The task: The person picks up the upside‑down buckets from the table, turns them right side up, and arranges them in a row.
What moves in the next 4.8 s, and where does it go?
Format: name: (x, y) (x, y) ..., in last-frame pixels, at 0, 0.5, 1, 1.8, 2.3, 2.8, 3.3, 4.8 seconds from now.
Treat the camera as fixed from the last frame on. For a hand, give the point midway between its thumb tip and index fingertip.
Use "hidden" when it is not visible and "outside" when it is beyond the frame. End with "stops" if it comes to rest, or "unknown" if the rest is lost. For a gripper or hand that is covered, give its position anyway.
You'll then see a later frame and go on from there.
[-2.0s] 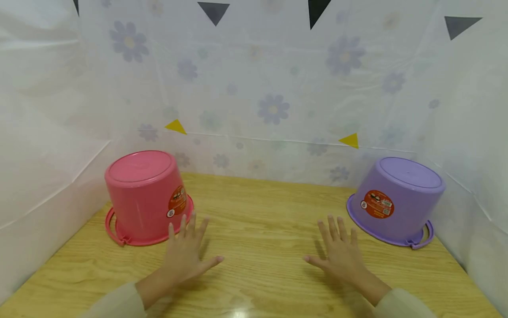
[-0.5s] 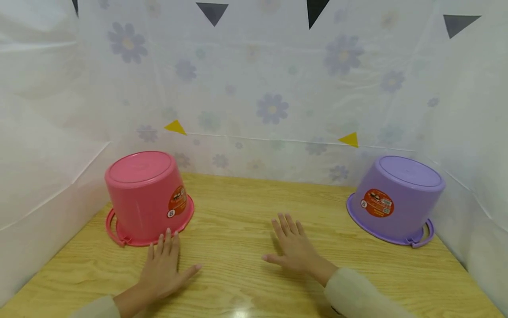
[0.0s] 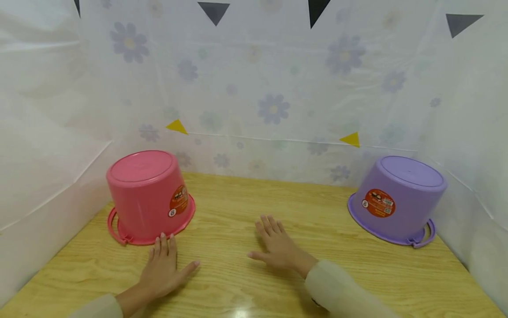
pink plastic bucket: (148, 198) (148, 198) (152, 199) (156, 201) (159, 202) (162, 202) (165, 205) (186, 194)
left hand: (186, 248) (186, 249) (191, 250) (196, 253) (200, 256) (202, 258) (205, 261) unknown
right hand: (255, 237) (237, 235) (222, 234) (212, 234) (207, 234) unknown

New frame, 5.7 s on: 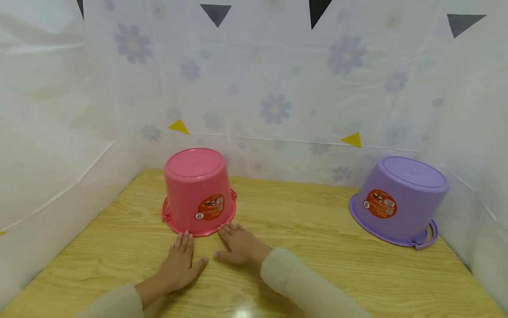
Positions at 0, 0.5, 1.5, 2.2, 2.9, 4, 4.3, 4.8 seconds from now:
pink plastic bucket: (198, 193) (202, 193) (210, 194) (212, 195) (219, 197) (230, 202) (233, 203) (239, 205)

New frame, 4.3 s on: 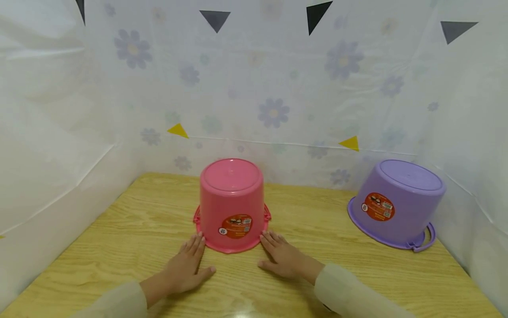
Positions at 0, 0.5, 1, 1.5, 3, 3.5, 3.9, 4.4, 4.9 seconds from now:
pink plastic bucket: (232, 206) (238, 207) (243, 210) (247, 211) (255, 215) (254, 215) (255, 215) (255, 218) (259, 212)
right hand: (262, 249) (267, 251) (273, 255) (277, 258) (289, 236) (283, 233) (282, 235) (283, 238) (289, 236)

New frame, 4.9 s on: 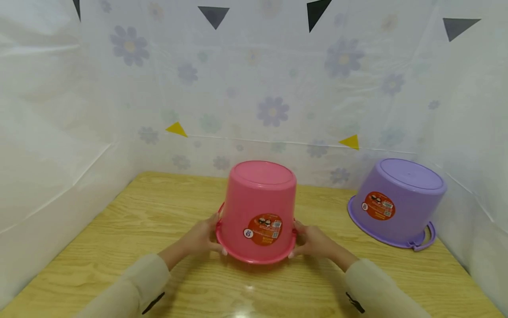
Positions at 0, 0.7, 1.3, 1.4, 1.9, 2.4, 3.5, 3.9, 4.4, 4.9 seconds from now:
pink plastic bucket: (259, 212) (259, 186) (258, 187) (258, 187) (258, 190) (259, 192) (259, 202) (258, 198) (256, 194) (252, 198)
left hand: (228, 231) (224, 208) (229, 209) (229, 209) (226, 208) (228, 207) (226, 203) (225, 202) (223, 197) (218, 192)
right hand: (290, 235) (294, 215) (298, 209) (299, 209) (299, 209) (296, 208) (299, 203) (296, 209) (295, 203) (291, 198)

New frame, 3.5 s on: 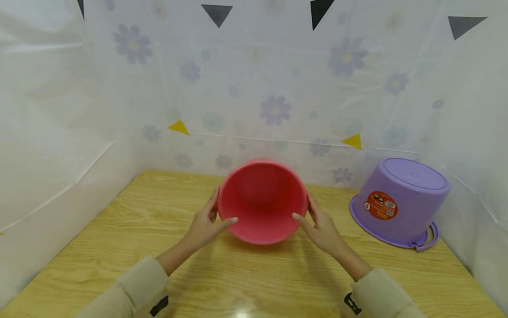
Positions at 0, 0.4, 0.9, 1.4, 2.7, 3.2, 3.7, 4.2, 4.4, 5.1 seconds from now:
pink plastic bucket: (262, 201) (260, 197) (259, 193) (255, 198) (236, 205) (230, 202) (226, 199) (222, 196) stops
left hand: (228, 202) (227, 201) (226, 196) (221, 191) (202, 184) (197, 181) (194, 178) (191, 175) (189, 174) (185, 174)
right hand: (301, 202) (298, 208) (298, 202) (294, 197) (273, 190) (266, 186) (261, 183) unknown

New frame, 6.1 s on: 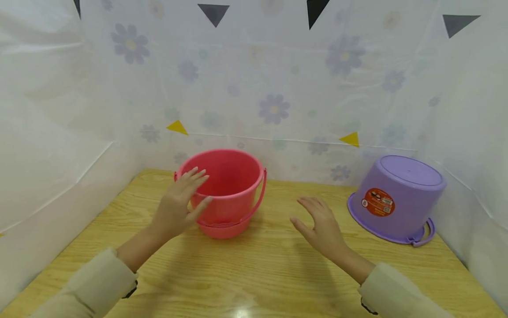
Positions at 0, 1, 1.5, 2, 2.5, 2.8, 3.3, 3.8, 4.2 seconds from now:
left hand: (212, 187) (272, 229) (285, 242) (287, 236) (296, 229) (301, 228) (310, 227) (314, 229) (315, 230)
right hand: (296, 209) (331, 239) (342, 244) (352, 241) (358, 239) (361, 240) stops

